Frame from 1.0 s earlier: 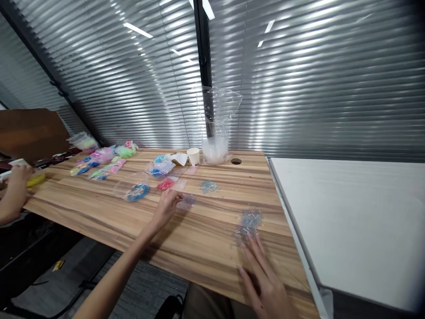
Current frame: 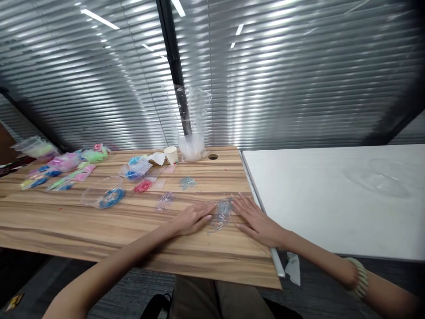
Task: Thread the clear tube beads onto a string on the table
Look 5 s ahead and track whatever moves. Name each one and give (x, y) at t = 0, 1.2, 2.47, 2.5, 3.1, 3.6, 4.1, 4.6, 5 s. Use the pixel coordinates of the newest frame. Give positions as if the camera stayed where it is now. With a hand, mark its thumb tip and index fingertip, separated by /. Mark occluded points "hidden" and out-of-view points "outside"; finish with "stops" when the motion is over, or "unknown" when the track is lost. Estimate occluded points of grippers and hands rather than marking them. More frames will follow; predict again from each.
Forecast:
pile of mixed iridescent clear tube beads: (222, 214) (228, 206) (227, 210) (228, 211) (227, 210) stops
left hand: (211, 217)/(219, 207) (230, 241)/(244, 215) (231, 236)/(239, 205) (232, 236)/(239, 205) (225, 224)/(232, 197) (225, 220)/(230, 195) (221, 209)/(219, 184) (223, 209)/(224, 187) (222, 206)/(225, 188)
right hand: (237, 223)/(230, 200) (229, 178)/(226, 167) (230, 178)/(225, 170) (230, 178)/(225, 170) (227, 181)/(223, 174) (228, 181)/(223, 174) (230, 182)/(226, 178) (232, 192)/(231, 194) (225, 191)/(225, 193)

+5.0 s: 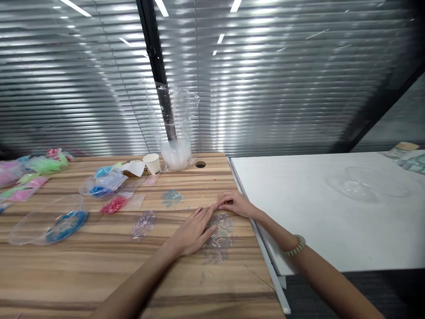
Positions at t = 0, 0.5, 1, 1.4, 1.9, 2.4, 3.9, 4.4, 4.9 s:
left hand: (215, 228)/(217, 205) (215, 229)/(220, 210) (212, 224)/(218, 210) (213, 224)/(218, 209) (213, 225)/(217, 208) (212, 222)/(214, 205) (213, 216)/(218, 213) (218, 225)/(222, 211) (214, 219)/(217, 206)
right hand: (218, 208)/(217, 209) (226, 211)/(224, 213) (224, 216)/(224, 217) (224, 217)/(223, 217) (224, 215)/(225, 217) (223, 207)/(223, 210) (215, 206)/(214, 208) (217, 199)/(215, 202) (218, 198)/(216, 202)

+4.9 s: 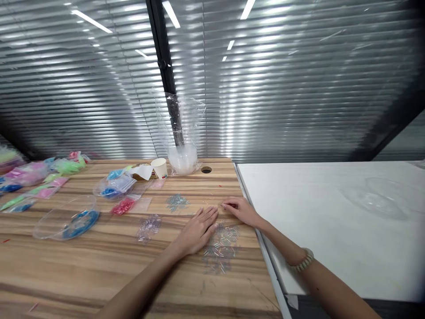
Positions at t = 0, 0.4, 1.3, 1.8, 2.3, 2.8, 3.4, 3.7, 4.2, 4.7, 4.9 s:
left hand: (218, 226)/(221, 213) (212, 226)/(213, 212) (199, 218)/(195, 203) (198, 216)/(193, 203) stops

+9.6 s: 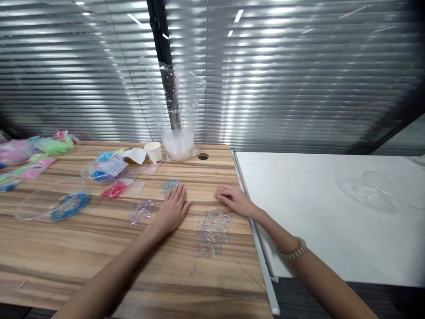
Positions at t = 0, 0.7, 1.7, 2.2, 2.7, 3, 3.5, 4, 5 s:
right hand: (218, 196)/(216, 201) (218, 197)/(216, 201) (217, 196)/(215, 200) (219, 196)/(215, 199) (217, 198)/(210, 189) (214, 198)/(208, 187) (209, 199)/(205, 186) (205, 196)/(202, 183) (212, 202)/(209, 187)

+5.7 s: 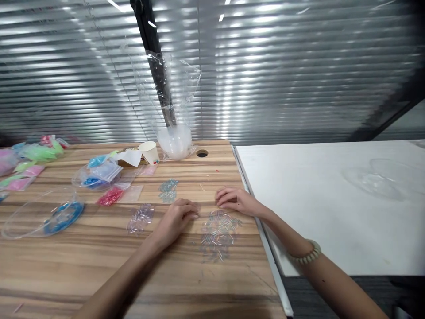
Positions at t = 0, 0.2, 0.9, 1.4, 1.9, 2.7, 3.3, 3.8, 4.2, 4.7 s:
pile of mixed iridescent clear tube beads: (220, 234) (220, 234) (220, 234) (220, 234) (220, 234) (220, 234) (220, 234) (221, 234) (228, 238) (227, 243)
left hand: (196, 213)/(200, 214) (187, 208)/(195, 211) (197, 228)/(192, 227) (180, 204)/(173, 206) (169, 200)/(169, 201) (199, 191)/(203, 190) (209, 229)/(215, 213) (225, 253)/(226, 215) (237, 265)/(242, 225) (243, 259)/(249, 226)
right hand: (220, 207)/(217, 209) (219, 210)/(217, 211) (217, 209)/(220, 211) (219, 200)/(221, 203) (211, 188)/(213, 191) (210, 186)/(205, 185) (212, 189)/(207, 187) (211, 192)/(206, 190) (214, 189)/(208, 188) (215, 186)/(209, 184)

